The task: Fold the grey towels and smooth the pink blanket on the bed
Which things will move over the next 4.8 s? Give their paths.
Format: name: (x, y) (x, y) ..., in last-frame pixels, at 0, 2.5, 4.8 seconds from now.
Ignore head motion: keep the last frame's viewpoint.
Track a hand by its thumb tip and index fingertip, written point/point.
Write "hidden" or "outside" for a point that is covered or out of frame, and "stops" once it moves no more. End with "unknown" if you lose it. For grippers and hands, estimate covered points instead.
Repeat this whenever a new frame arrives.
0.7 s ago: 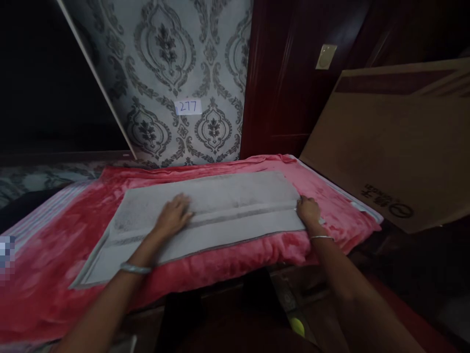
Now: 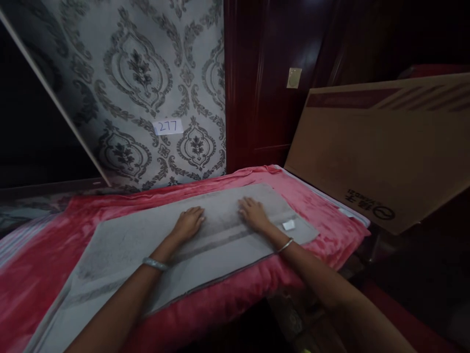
grey towel: (202, 238) (202, 238) (232, 228)
right hand: (242, 211)/(239, 201) (282, 211)/(283, 204) unknown

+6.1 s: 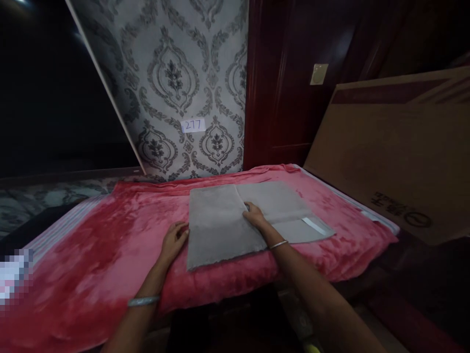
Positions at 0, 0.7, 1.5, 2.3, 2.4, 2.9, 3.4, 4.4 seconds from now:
left hand: (188, 230)/(189, 226) (192, 231)/(193, 228) (193, 232)/(191, 229) (195, 233)/(197, 224) (195, 233)/(197, 224) (195, 234)/(196, 223) (199, 224)/(204, 216) (216, 218)/(215, 206)
right hand: (245, 213)/(242, 203) (243, 211)/(242, 206) (241, 201)/(240, 197) (241, 201)/(239, 191) (244, 208)/(242, 197) (247, 217)/(245, 204) (236, 215)/(233, 203) (222, 196)/(223, 188)

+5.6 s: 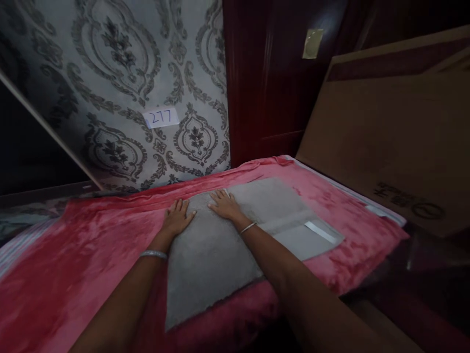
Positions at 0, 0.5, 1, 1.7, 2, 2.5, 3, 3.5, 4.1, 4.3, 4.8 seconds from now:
grey towel: (239, 233) (239, 233) (239, 233) (244, 232) (242, 233) (227, 250) (215, 246) (218, 242) (219, 241) (220, 241) (217, 245)
left hand: (194, 211)/(187, 201) (218, 239)/(212, 220) (216, 238)/(211, 219) (215, 240)/(211, 221) (208, 237)/(209, 225) (164, 223)/(182, 218) (175, 224)/(185, 218) (203, 212)/(200, 200) (196, 219)/(199, 206) (196, 218)/(198, 207) (221, 217)/(221, 204)
right hand: (208, 206)/(210, 194) (229, 230)/(228, 213) (311, 220)/(309, 207) (324, 219)/(324, 221) (329, 220)/(325, 220) (279, 201)/(276, 207) (222, 286)/(203, 262) (225, 286)/(207, 263) (216, 289)/(199, 271) (214, 293)/(200, 277) (211, 276)/(202, 254)

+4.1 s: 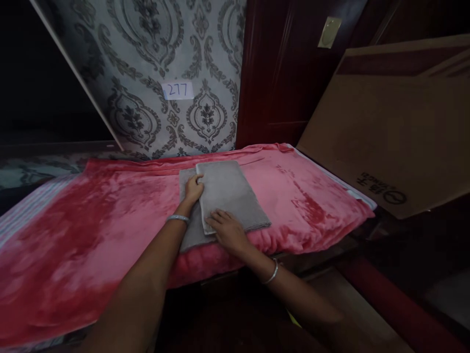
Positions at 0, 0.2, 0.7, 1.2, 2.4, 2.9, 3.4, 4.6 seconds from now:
left hand: (201, 185)/(203, 175) (201, 184)/(203, 176) (223, 185)/(222, 176) (218, 178)/(213, 169) (218, 187)/(212, 177) (211, 184)/(212, 176) (212, 186)/(213, 177) (211, 218)/(214, 208)
right hand: (215, 232)/(203, 220) (214, 234)/(203, 223) (212, 223)/(206, 208) (213, 226)/(204, 213) (219, 175)/(220, 167) (220, 189)/(218, 179) (215, 253)/(202, 236) (228, 228)/(220, 222)

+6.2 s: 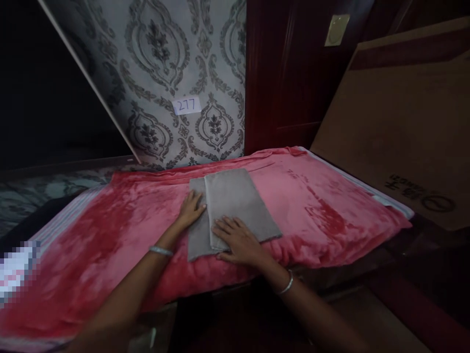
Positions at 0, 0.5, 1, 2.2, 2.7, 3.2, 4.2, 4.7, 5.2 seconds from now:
grey towel: (230, 210) (230, 210) (227, 208) (276, 253) (266, 202) (230, 218) stops
left hand: (206, 204)/(203, 194) (196, 230)/(197, 225) unknown
right hand: (215, 259)/(211, 230) (220, 253)/(208, 230) (226, 243)/(211, 226) (351, 280)/(332, 262) (364, 171)/(354, 173) (266, 196)/(264, 199) (211, 206)/(208, 196) (264, 199)/(265, 190) (208, 195)/(207, 186)

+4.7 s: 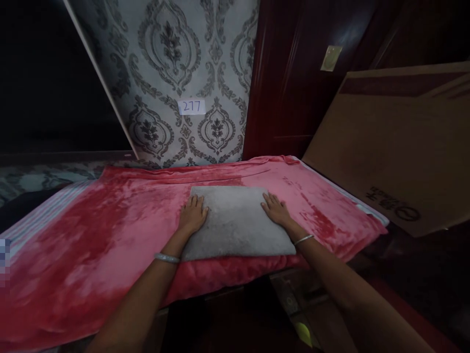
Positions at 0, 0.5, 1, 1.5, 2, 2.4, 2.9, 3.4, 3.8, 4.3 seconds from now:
left hand: (206, 208)/(202, 198) (204, 208)/(201, 198) (205, 207)/(202, 198) (202, 215)/(202, 202) (202, 232)/(201, 217) (196, 230)/(192, 217) (195, 213)/(191, 217) (201, 226)/(197, 212) (208, 251)/(204, 233) (207, 252)/(206, 234)
right hand: (262, 203)/(262, 194) (209, 196)/(207, 188) (251, 194)/(251, 187) (220, 218)/(221, 204) (253, 231)/(255, 216) (280, 221)/(278, 211) (275, 211)/(276, 216) (236, 206)/(231, 195) (191, 219)/(186, 207) (196, 200)/(195, 191)

